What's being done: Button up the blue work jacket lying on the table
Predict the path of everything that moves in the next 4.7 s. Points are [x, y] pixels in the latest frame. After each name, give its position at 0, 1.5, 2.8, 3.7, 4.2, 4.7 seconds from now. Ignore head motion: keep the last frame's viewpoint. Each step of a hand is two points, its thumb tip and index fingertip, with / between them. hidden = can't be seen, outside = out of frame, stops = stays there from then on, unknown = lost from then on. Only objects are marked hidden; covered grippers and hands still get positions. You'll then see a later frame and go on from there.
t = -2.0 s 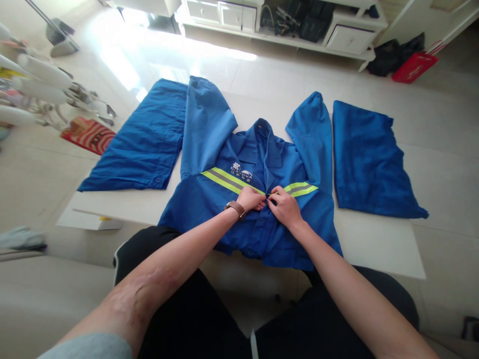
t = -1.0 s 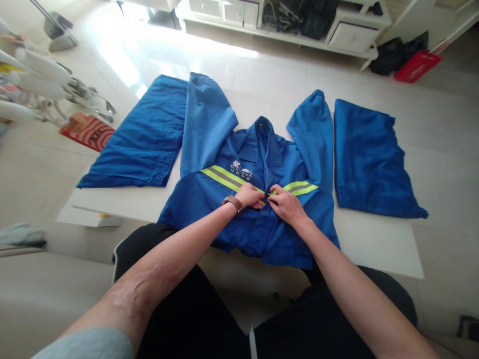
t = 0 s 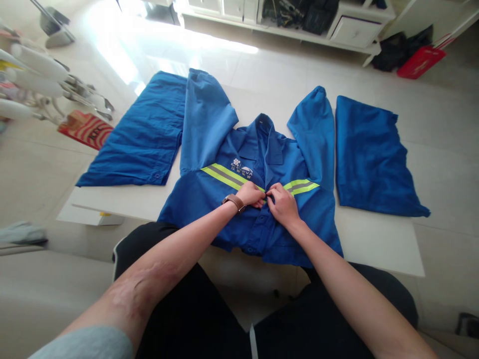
blue work jacket with reflective stripes: [261, 183] [260, 185] [261, 187] [257, 186] [252, 174] [240, 170]
left hand: [265, 197]/[264, 200] [264, 196]/[263, 200] [257, 188]/[260, 177] [252, 208]/[258, 189] [240, 209]/[248, 192] [233, 193]/[238, 190]
right hand: [269, 197]/[266, 196] [271, 200]/[265, 198] [289, 189]/[288, 176] [247, 147]/[249, 138] [241, 113]/[245, 114] [202, 95]/[209, 94]

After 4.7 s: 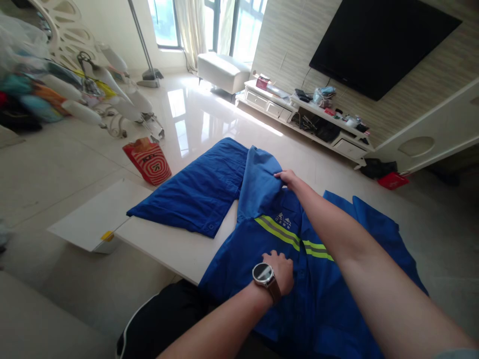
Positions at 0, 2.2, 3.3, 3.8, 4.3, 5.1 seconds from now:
blue work jacket with reflective stripes: [296, 248] [303, 251] [315, 261] [300, 252] [308, 261] [315, 251]
left hand: [293, 275]/[291, 268] [300, 262]/[299, 259] [198, 182]/[166, 176] [219, 148]/[208, 133] [246, 287]/[242, 255] [267, 270]/[258, 240]

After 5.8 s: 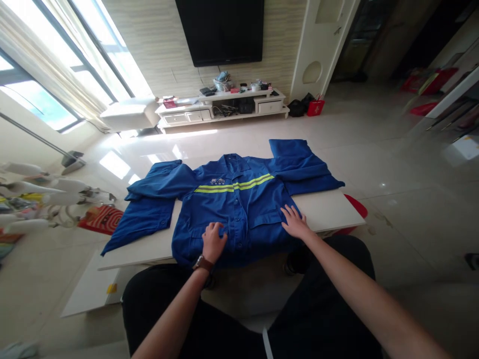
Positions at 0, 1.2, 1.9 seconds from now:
left hand: [225, 233]/[224, 228] [235, 243]/[236, 246] [235, 248]/[236, 229]
right hand: [282, 222]/[280, 209] [267, 242]/[264, 224] [271, 236]/[267, 222]

